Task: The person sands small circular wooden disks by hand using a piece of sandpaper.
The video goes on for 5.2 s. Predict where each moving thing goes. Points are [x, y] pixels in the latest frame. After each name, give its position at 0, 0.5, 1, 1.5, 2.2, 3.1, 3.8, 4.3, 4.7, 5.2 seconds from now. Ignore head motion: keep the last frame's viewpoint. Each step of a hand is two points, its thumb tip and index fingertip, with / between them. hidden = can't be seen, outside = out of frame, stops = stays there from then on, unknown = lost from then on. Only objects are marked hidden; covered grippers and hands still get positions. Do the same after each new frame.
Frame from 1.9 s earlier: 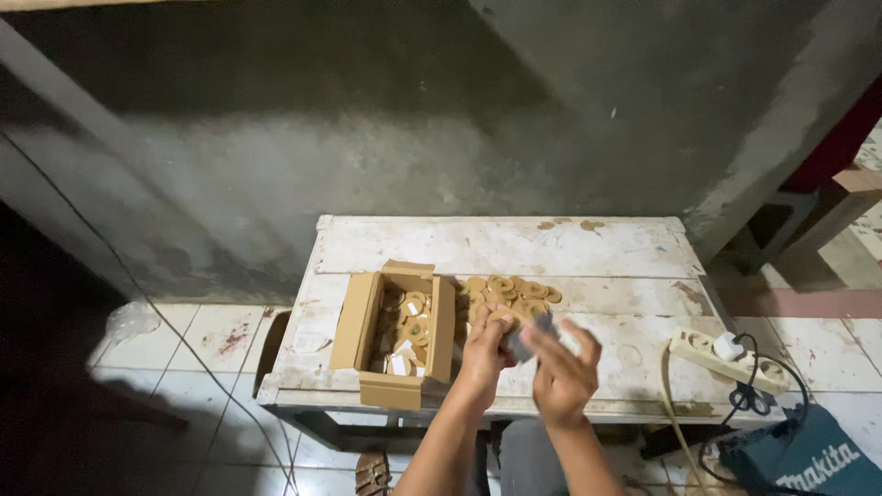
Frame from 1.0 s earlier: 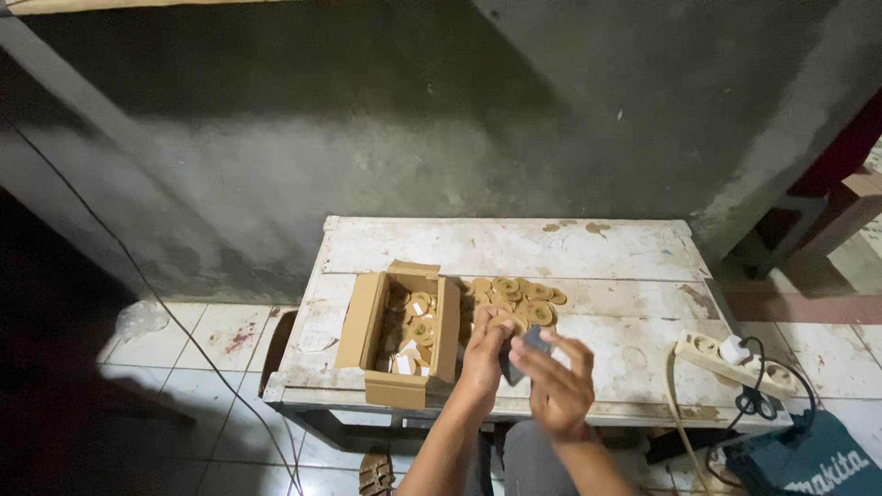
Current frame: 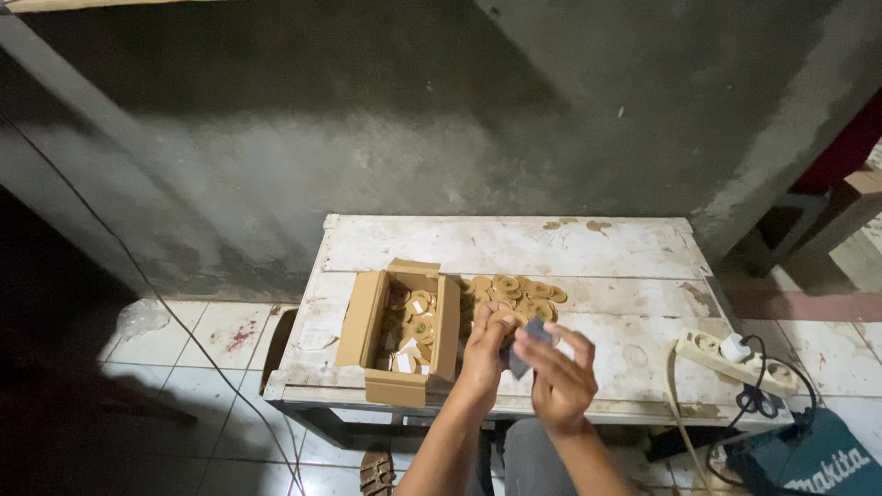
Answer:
dark gray sandpaper piece: [528, 346] [529, 343] [568, 316] [537, 338] [524, 361] [522, 356] [510, 364] [519, 359] [526, 352] [536, 346]
left hand: [509, 321]/[507, 320] [510, 317]/[513, 319] [515, 315]/[502, 322] [511, 318]/[509, 334] [509, 319]/[507, 338] [509, 320]/[509, 335] stops
right hand: [534, 351]/[522, 345] [535, 355]/[524, 346] [572, 318]/[569, 301] [551, 343]/[532, 334] [545, 357]/[526, 354] [546, 352]/[526, 350] [526, 368]/[514, 362] [539, 360]/[522, 356] [545, 349]/[530, 344] [559, 346]/[536, 340]

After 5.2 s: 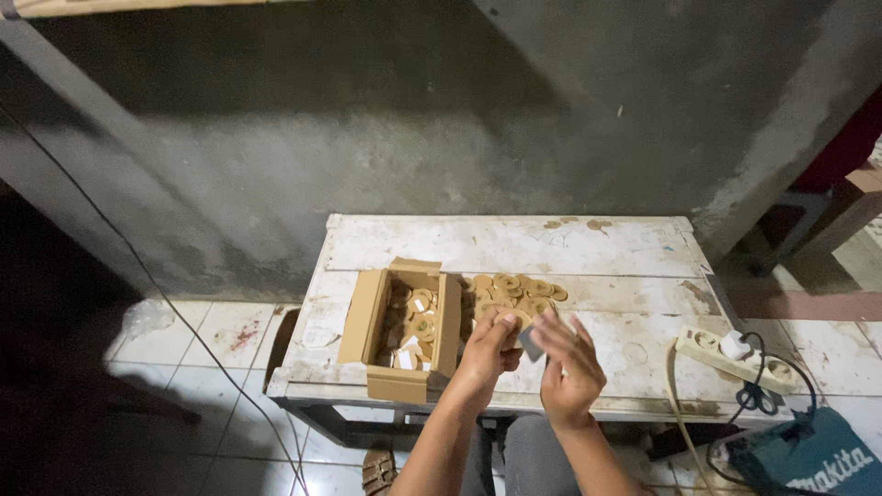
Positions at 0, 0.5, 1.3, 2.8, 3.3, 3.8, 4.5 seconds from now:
dark gray sandpaper piece: [533, 340] [554, 308] [533, 340] [527, 357] [522, 363] stops
right hand: [556, 340]/[534, 333] [557, 316]/[550, 295] [544, 344]/[525, 336] [543, 371]/[514, 362] [538, 366]/[524, 356] [543, 363]/[529, 354] [531, 387]/[504, 372]

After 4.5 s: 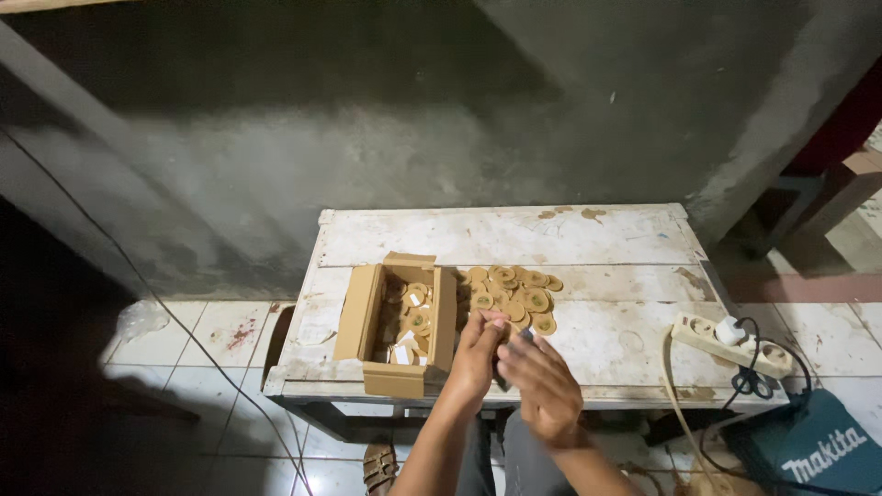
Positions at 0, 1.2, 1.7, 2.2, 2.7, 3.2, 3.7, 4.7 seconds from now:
dark gray sandpaper piece: [515, 354] [522, 326] [560, 360] [562, 363] [566, 364] [560, 355] [562, 353] [580, 357]
small round wooden disk: [500, 329] [500, 336] [482, 363] [482, 311] [480, 298] stops
left hand: [498, 321]/[504, 324] [499, 327]/[501, 326] [485, 367]/[485, 365] [487, 321]/[475, 313] [487, 309]/[480, 300] [415, 335]/[412, 318] [417, 331]/[415, 319] [433, 302]/[431, 307]
right hand: [526, 379]/[499, 365] [527, 330]/[511, 321] [568, 355]/[560, 346] [572, 360]/[558, 351] [578, 361]/[566, 352] [570, 350]/[560, 342] [572, 346]/[565, 338] [583, 356]/[583, 349]

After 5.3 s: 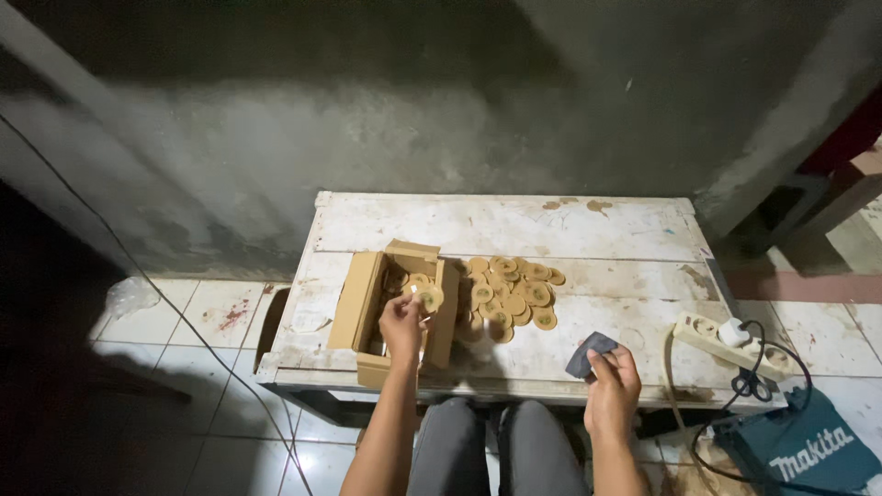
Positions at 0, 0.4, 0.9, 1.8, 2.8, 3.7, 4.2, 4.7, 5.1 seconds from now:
dark gray sandpaper piece: [590, 354] [589, 354] [555, 338] [526, 350] [529, 325] hidden hidden [514, 346] [520, 342]
small round wooden disk: [430, 298] [421, 311] [510, 339] [505, 331] [504, 318] stops
left hand: [417, 298]/[414, 296] [417, 313]/[414, 314] [503, 327]/[499, 335] [501, 317]/[507, 331] [496, 302]/[500, 319] stops
right hand: [593, 352]/[597, 343] [591, 351]/[597, 342] [563, 333]/[568, 331] [517, 380]/[514, 358] [514, 360]/[509, 345] [522, 344]/[517, 331] [523, 339]/[517, 327] [519, 357]/[510, 336] [523, 353]/[515, 340]

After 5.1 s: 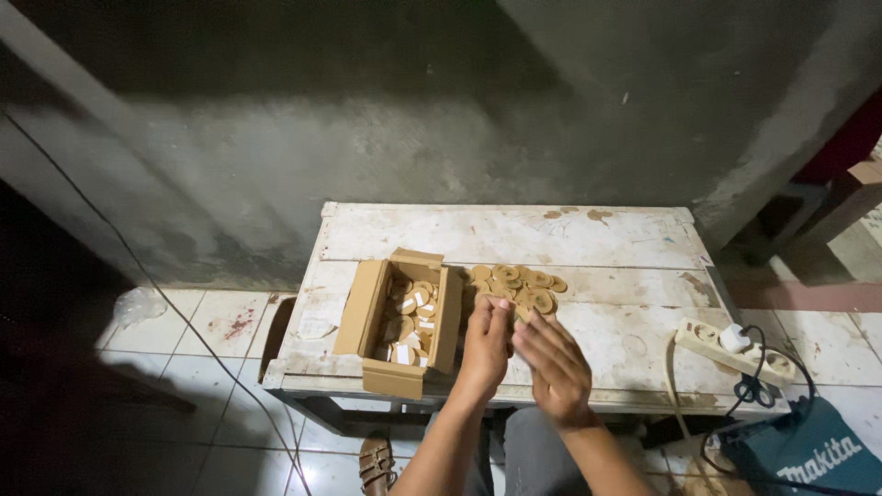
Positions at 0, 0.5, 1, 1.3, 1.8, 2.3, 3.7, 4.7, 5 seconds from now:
dark gray sandpaper piece: [522, 340] [529, 335] [535, 330] [543, 328] [540, 331] [536, 334] [532, 339] [538, 337] [553, 330]
left hand: [503, 301]/[506, 321] [503, 303]/[510, 321] [504, 296]/[507, 312] [521, 309]/[521, 315] [505, 305]/[513, 316] stops
right hand: [526, 353]/[517, 339] [529, 353]/[519, 335] [536, 330]/[522, 317] [550, 329]/[533, 314] [552, 338]/[535, 328] [548, 339]/[532, 330] [539, 355]/[524, 346] [540, 344]/[538, 335] [541, 331]/[542, 323]

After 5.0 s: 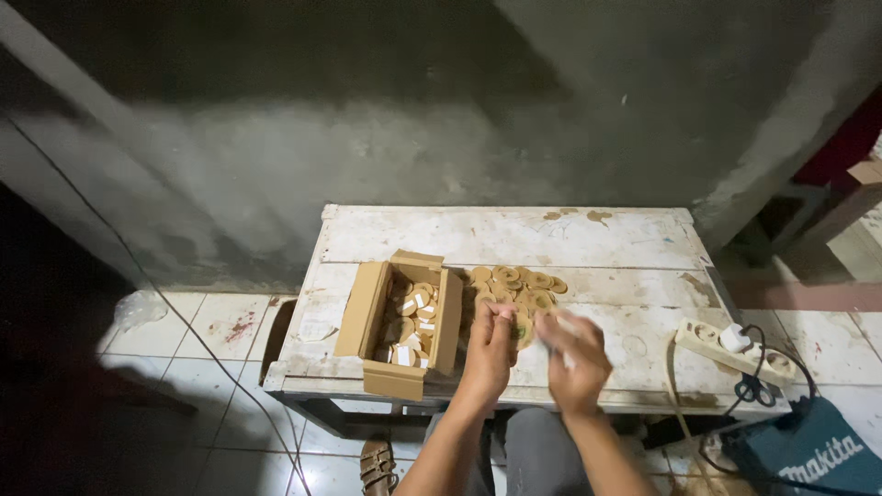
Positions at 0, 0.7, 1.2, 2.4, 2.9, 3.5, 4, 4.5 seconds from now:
dark gray sandpaper piece: [554, 331] [531, 356] [526, 355] [530, 348] [531, 347] [535, 338] [530, 344] [531, 344]
right hand: [542, 332]/[543, 324] [549, 356]/[526, 345] [532, 357]/[520, 345] [543, 371]/[518, 357] [543, 363]/[525, 354] [529, 357]/[524, 347] [536, 363]/[513, 353] [534, 361]/[515, 354]

